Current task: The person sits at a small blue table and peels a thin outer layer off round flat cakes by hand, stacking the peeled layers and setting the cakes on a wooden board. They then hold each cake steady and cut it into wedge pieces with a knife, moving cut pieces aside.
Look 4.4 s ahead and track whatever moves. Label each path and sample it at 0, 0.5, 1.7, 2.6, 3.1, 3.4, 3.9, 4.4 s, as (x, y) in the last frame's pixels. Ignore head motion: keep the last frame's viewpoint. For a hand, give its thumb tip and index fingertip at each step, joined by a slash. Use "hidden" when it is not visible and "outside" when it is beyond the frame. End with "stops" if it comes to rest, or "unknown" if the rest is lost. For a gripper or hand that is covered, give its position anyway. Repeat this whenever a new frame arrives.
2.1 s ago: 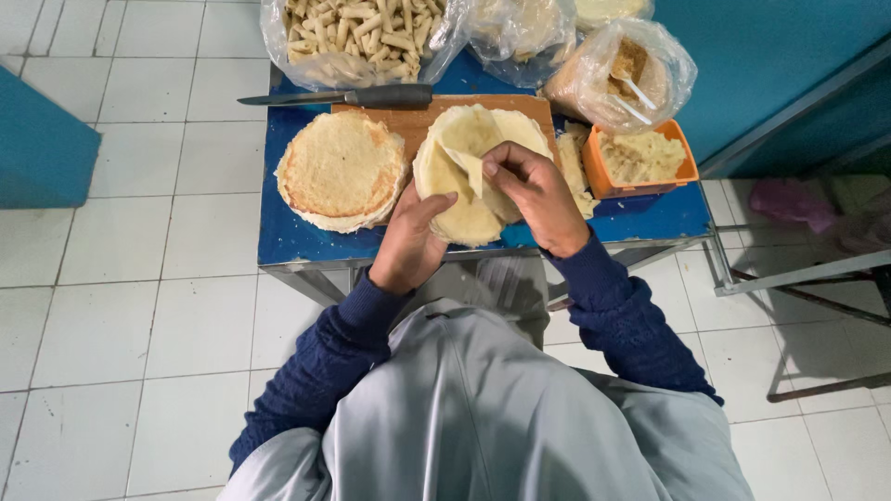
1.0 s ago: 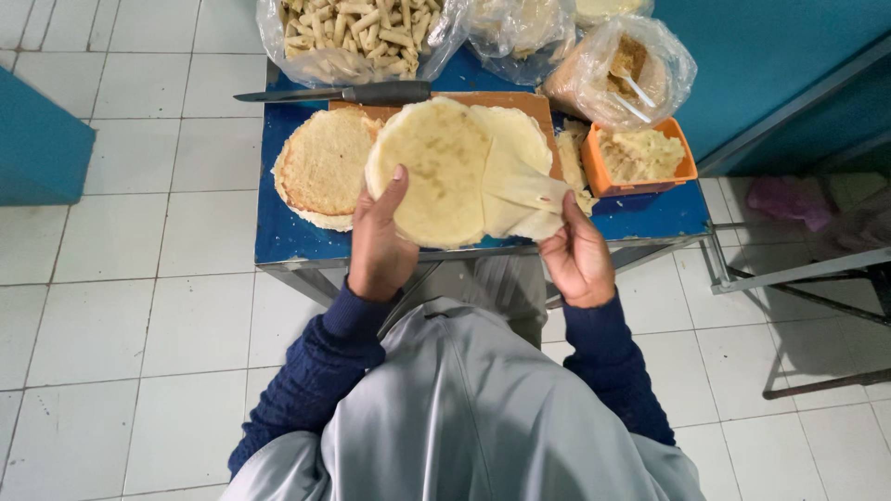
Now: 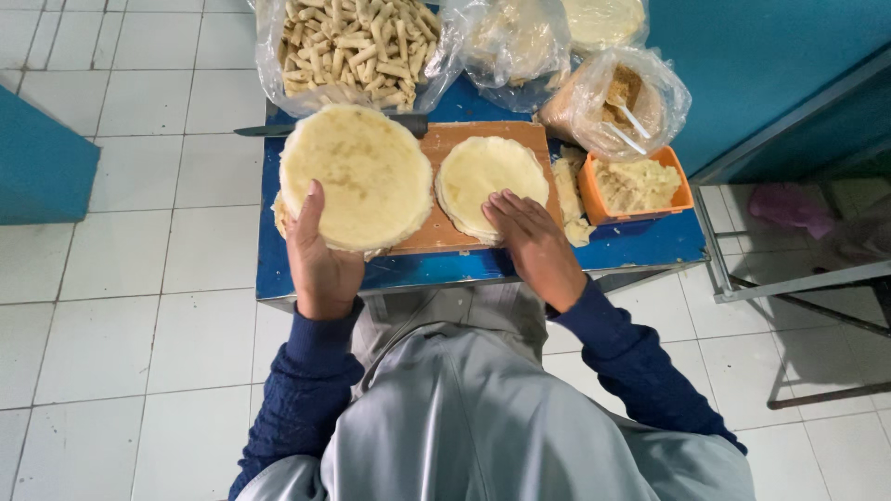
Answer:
stack of pale yellow round wrappers: (355, 175) (395, 155) (468, 180) (479, 183) (480, 183) (487, 188) (488, 190) (484, 196)
left hand: (314, 185)/(318, 151) (330, 169)/(372, 130) (466, 208)/(472, 171) (458, 208)/(464, 167) (456, 209)/(465, 171) (480, 252)/(480, 182) (478, 256)/(480, 182) (480, 253)/(471, 178)
right hand: (503, 239)/(488, 206) (477, 206)/(466, 156) (497, 202)/(485, 205) (496, 241)/(501, 233) (496, 237)/(498, 235) (482, 247)/(492, 244) (496, 234)/(501, 234) (509, 226)/(512, 228)

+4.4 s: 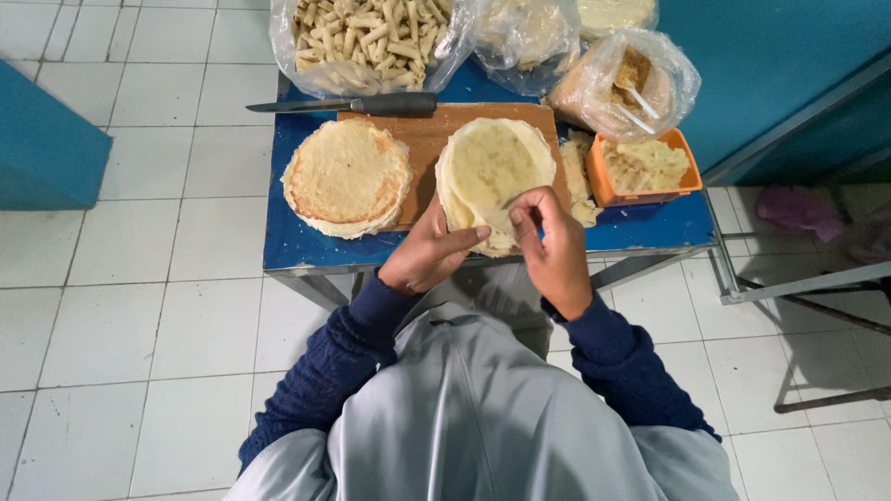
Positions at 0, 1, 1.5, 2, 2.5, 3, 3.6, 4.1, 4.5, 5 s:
stack of pale yellow round wrappers: (491, 178) (501, 187) (491, 212) (501, 190) (491, 199) (488, 192) (451, 187) (359, 152) (333, 138) (397, 127)
thin pale round wrapper: (498, 174) (512, 181) (513, 201) (529, 184) (525, 191) (525, 207) (516, 216) (618, 129) (499, 147) (511, 153)
left hand: (486, 235)/(479, 160) (491, 229)/(485, 160) (480, 217)/(480, 168) (485, 223)/(502, 168) (471, 220)/(486, 169) (460, 215)/(455, 153) (412, 196)/(421, 159) (317, 175)/(334, 141) (288, 171)/(312, 134) (318, 152)/(366, 112)
right hand: (516, 208)/(519, 210) (500, 216)/(502, 210) (537, 199)/(535, 196) (493, 202)/(519, 185) (541, 196)/(529, 194) (548, 187)/(537, 173) (567, 219)/(546, 207) (639, 137)/(628, 118) (510, 201)/(492, 175) (475, 186)/(475, 135)

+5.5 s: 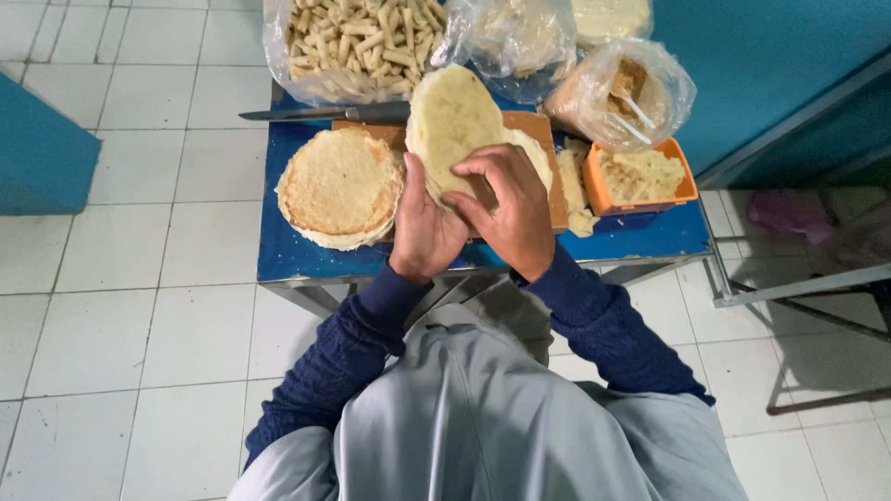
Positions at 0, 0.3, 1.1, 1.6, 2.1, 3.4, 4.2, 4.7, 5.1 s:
stack of pale yellow round wrappers: (455, 132) (459, 141) (469, 155) (451, 168) (402, 154) (439, 137) (468, 159) (495, 152) (485, 155)
thin pale round wrapper: hidden hidden (502, 171) (513, 178) (599, 194) (508, 184) stops
left hand: (407, 160)/(460, 138) (413, 167)/(460, 141) (462, 174)/(474, 145) (422, 153)/(444, 137) (340, 155)/(372, 126) (368, 143)/(424, 115) (425, 146)/(472, 135) (489, 198)/(493, 158) (483, 196)/(489, 157)
right hand: (450, 198)/(465, 172) (470, 177)/(473, 171) (500, 169)/(493, 153) (536, 173)/(518, 162) (644, 176)/(627, 159) (502, 175)/(502, 152) (494, 209)/(496, 194) (509, 184)/(511, 185) (507, 176)/(512, 157)

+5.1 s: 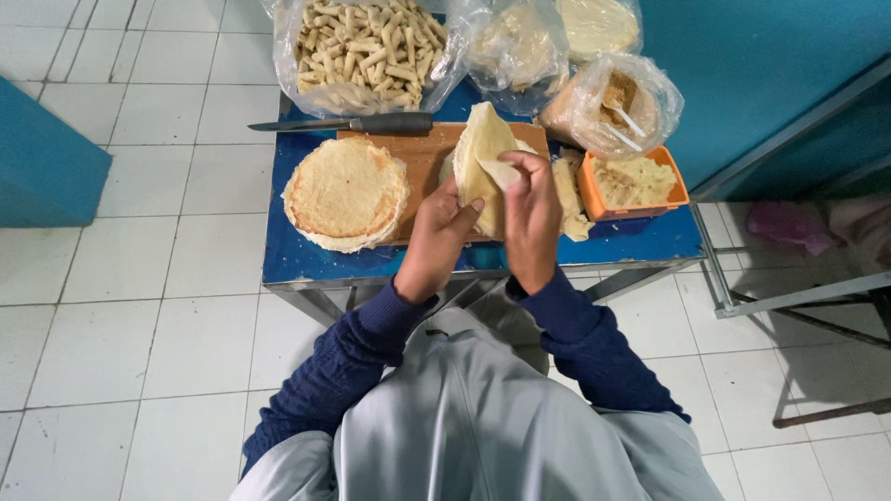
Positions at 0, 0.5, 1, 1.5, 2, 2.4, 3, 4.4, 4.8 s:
stack of pale yellow round wrappers: (483, 164) (490, 169) (475, 171) (482, 172) (450, 174) (432, 169) (356, 142) (460, 148) (454, 149)
thin pale round wrapper: (498, 161) (498, 165) (508, 169) (508, 173) (496, 192) (506, 200) (496, 153) (505, 172) (505, 172)
left hand: (481, 204)/(487, 166) (487, 213)/(475, 170) (468, 183)/(472, 159) (471, 198)/(475, 171) (425, 177)/(427, 150) (390, 164)/(397, 137) (310, 170)/(330, 135) (415, 171)/(464, 146) (437, 191)/(433, 141)
right hand: (504, 183)/(509, 165) (505, 172)/(519, 178) (536, 181)/(529, 159) (482, 192)/(511, 161) (530, 188)/(514, 166) (556, 206)/(534, 190) (516, 179)/(504, 158) (457, 209)/(469, 184) (469, 206)/(475, 194)

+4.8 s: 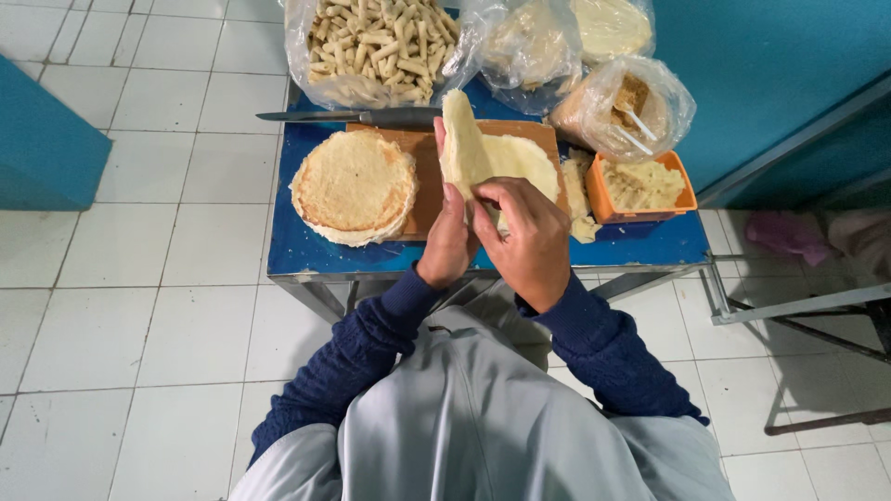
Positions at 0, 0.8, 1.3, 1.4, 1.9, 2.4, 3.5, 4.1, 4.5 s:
stack of pale yellow round wrappers: (464, 146) (465, 163) (475, 168) (471, 174) (474, 171) (468, 184) (431, 143) (364, 138) (358, 143)
thin pale round wrapper: hidden hidden (480, 171) (487, 176) (489, 173) (497, 193) (503, 192) (593, 115) (504, 174)
left hand: (445, 188)/(442, 137) (459, 194)/(448, 142) (466, 206)/(478, 168) (461, 207)/(474, 174) (466, 214)/(471, 154) (442, 205)/(452, 163) (379, 166)/(401, 137) (301, 162)/(327, 124) (284, 164)/(311, 121)
right hand: (477, 204)/(484, 192) (484, 204)/(488, 198) (498, 202)/(497, 200) (511, 194)/(507, 194) (466, 197)/(492, 174) (527, 170)/(515, 160) (547, 206)/(526, 191) (588, 156)/(578, 140) (506, 215)/(493, 193)

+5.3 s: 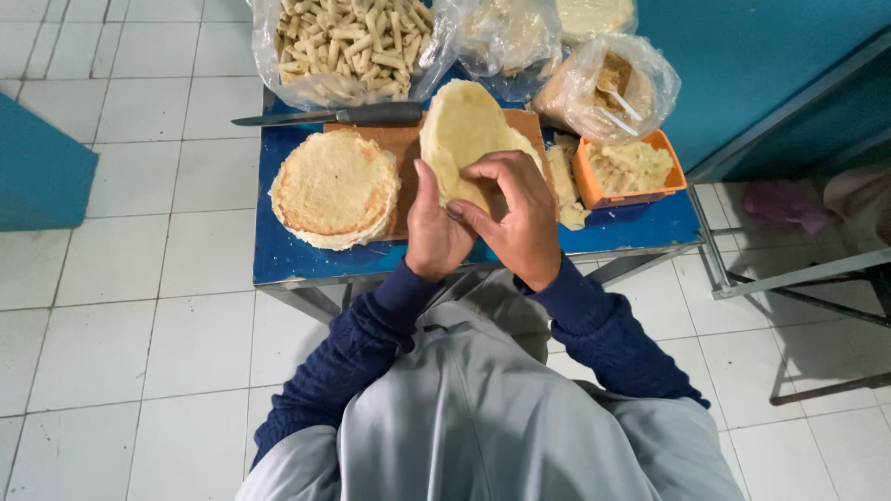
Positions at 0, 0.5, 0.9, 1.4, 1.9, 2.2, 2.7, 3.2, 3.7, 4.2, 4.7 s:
stack of pale yellow round wrappers: (465, 142) (478, 157) (473, 163) (451, 184) (358, 147) (332, 142) (361, 141) (439, 133) (452, 157) (452, 173) (423, 179)
thin pale round wrapper: hidden (495, 163) (507, 166) (528, 195) (589, 108) (491, 157) (495, 163) (495, 163) hidden hidden hidden
thin pale round wrapper: hidden hidden hidden hidden hidden hidden hidden hidden (474, 141) (493, 169) (513, 180)
left hand: (416, 162)/(462, 133) (461, 175)/(471, 145) (461, 181)/(464, 143) (411, 169)/(432, 150) (300, 156)/(323, 121) (258, 161)/(291, 117) (291, 160)/(328, 119) (386, 144)/(438, 117) (400, 155)/(447, 132) (404, 165)/(442, 142) (353, 165)/(398, 144)
right hand: (458, 203)/(473, 176) (515, 167)/(508, 174) (507, 166)/(499, 157) (571, 196)/(542, 181) (593, 133)/(581, 122) (475, 198)/(467, 176) (475, 186)/(462, 148) (449, 193)/(456, 172) (503, 143)/(493, 145) (508, 150)/(493, 142) (560, 188)/(536, 173)

